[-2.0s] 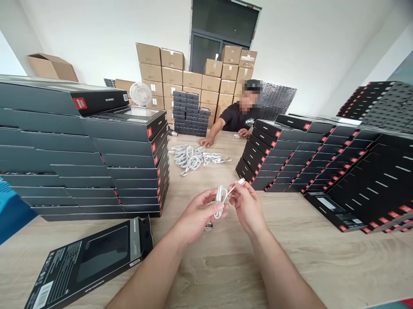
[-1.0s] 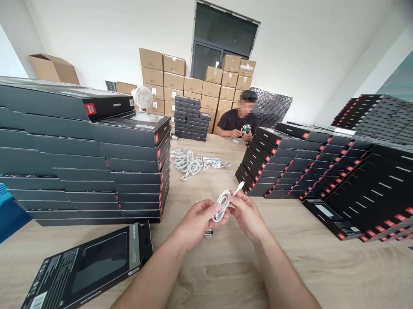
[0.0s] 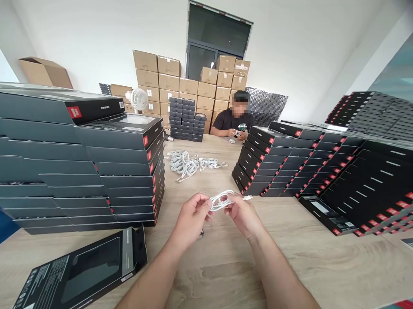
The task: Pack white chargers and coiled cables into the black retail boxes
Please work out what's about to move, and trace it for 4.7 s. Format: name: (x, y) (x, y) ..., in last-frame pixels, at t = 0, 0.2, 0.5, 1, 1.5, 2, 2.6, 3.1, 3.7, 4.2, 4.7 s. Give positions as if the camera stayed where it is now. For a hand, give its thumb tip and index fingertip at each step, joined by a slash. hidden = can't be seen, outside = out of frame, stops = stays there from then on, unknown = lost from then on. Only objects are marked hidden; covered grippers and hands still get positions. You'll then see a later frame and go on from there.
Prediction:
coiled white cable: (221, 202) (222, 206) (220, 206) (215, 207) (213, 209) (213, 209) (214, 218) (212, 208) (219, 213) (232, 208) (235, 213)
clear tray with white charger: (205, 229) (205, 229) (205, 229) (205, 229) (205, 229) (205, 229) (205, 229) (205, 229) (205, 229) (205, 229) (200, 219)
left hand: (215, 200)/(213, 206) (217, 205)/(215, 210) (214, 202)/(215, 208) (210, 202)/(213, 207) (208, 203)/(211, 207) (207, 205)/(210, 206) (216, 205)/(224, 217) (211, 204)/(217, 207) (220, 204)/(226, 206) (222, 206)/(233, 213) (197, 223)/(186, 224)
right hand: (227, 194)/(223, 197) (228, 191)/(226, 202) (225, 193)/(224, 203) (218, 199)/(216, 202) (215, 202)/(212, 199) (217, 203)/(214, 204) (219, 207)/(217, 208) (225, 199)/(218, 197) (223, 193)/(212, 192) (241, 186)/(233, 190) (241, 186)/(234, 198)

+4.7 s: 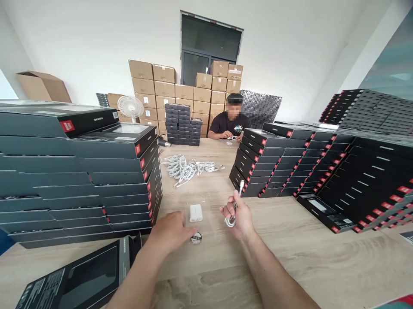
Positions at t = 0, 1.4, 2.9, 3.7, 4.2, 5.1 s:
coiled white cable: (231, 216) (201, 215) (199, 231) (197, 230) (194, 223) (210, 247)
clear tray with white charger: (196, 224) (186, 205) (183, 220) (182, 220) (178, 213) (202, 237)
left hand: (194, 229)/(182, 230) (202, 209)/(199, 206) (198, 215)/(198, 201) (193, 214)/(190, 199) (194, 209)/(191, 191) (210, 227)/(216, 215)
right hand: (236, 189)/(230, 201) (207, 209)/(206, 198) (208, 207)/(198, 201) (205, 210)/(196, 200) (204, 205)/(198, 194) (218, 201)/(215, 191)

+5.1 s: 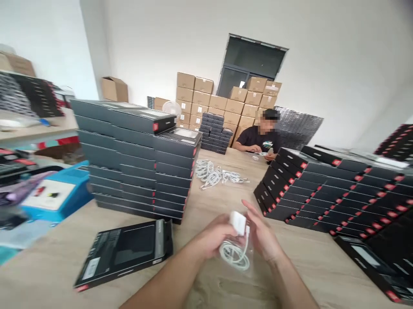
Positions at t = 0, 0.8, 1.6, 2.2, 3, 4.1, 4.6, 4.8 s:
coiled white cable: (234, 254) (227, 231) (236, 205) (231, 224) hidden hidden hidden hidden
clear tray with white charger: (237, 239) (233, 223) (247, 202) (238, 216) (249, 202) (236, 223) stops
black retail box: (126, 251) (166, 256) (206, 240) (205, 244) (243, 216) (236, 224) stops
left hand: (238, 234)/(243, 225) (159, 281)/(181, 237) (230, 244)/(222, 200) (231, 247)/(221, 201) (255, 229)/(235, 187) (228, 207)/(230, 210) (231, 207)/(240, 209) (230, 209)/(237, 211)
right hand: (247, 212)/(242, 202) (250, 209)/(249, 206) (273, 207)/(269, 197) (268, 212)/(254, 199) (273, 206)/(266, 200) (259, 216)/(264, 212) (257, 215)/(253, 214) (258, 217)/(253, 215)

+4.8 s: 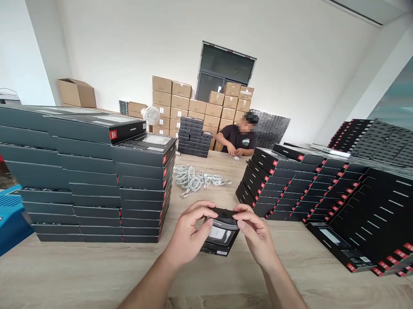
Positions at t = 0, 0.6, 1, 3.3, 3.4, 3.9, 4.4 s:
clear tray with white charger: (219, 233) (219, 233) (216, 218) hidden hidden hidden hidden
black retail box: (219, 233) (219, 234) (219, 225) (146, 134) stops
black retail box: (338, 245) (338, 245) (338, 245) (311, 247) (282, 262) (284, 261) (285, 260)
clear tray with white charger: hidden hidden hidden (311, 241) (280, 251) (279, 251) (277, 250)
left hand: (210, 218)/(218, 218) (212, 223)/(219, 213) (202, 204)/(199, 191) (216, 246)/(223, 238) (217, 252)/(225, 242) unknown
right hand: (239, 221)/(234, 219) (239, 228)/(234, 223) (230, 224)/(231, 200) (310, 263)/(313, 250) (283, 276)/(285, 259) (196, 194)/(189, 181) (202, 181)/(205, 186)

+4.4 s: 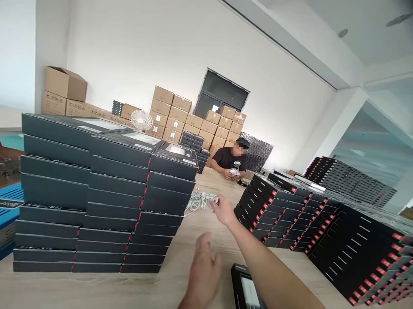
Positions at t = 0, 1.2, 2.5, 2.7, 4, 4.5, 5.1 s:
coiled white cable: (209, 201) (225, 247) (230, 247) (225, 244) (222, 251) (218, 250) (230, 255)
left hand: (219, 253)/(212, 236) (225, 251)/(217, 251) (223, 236)/(220, 256) (219, 234)/(220, 247) (225, 245)/(221, 253) (221, 245)/(218, 254) (233, 250)/(229, 256)
right hand: (209, 202)/(210, 208) (233, 227)/(228, 228) (232, 245)/(228, 248) (230, 246)/(223, 248) (223, 256)/(222, 269) (224, 244)/(216, 244) (231, 236)/(223, 231)

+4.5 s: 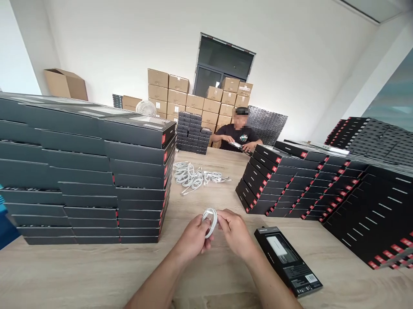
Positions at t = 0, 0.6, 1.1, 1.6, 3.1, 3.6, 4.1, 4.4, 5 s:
black retail box: (288, 260) (288, 260) (288, 260) (288, 260) (228, 251) (227, 245) (225, 240) (215, 244) (191, 237)
coiled white cable: (210, 221) (221, 226) (227, 223) hidden (319, 276) (319, 276) (319, 276) (319, 276) (302, 265)
clear tray with white charger: (280, 249) (280, 249) (280, 249) (280, 249) (237, 249) hidden hidden hidden (283, 272)
left hand: (215, 217)/(213, 225) (225, 221)/(224, 227) (227, 223)/(226, 232) (228, 234)/(221, 244) (231, 267)/(241, 227) unknown
right hand: (218, 216)/(210, 217) (223, 208)/(217, 204) (232, 207)/(229, 209) (291, 249)/(312, 264) (255, 249)/(246, 242) unknown

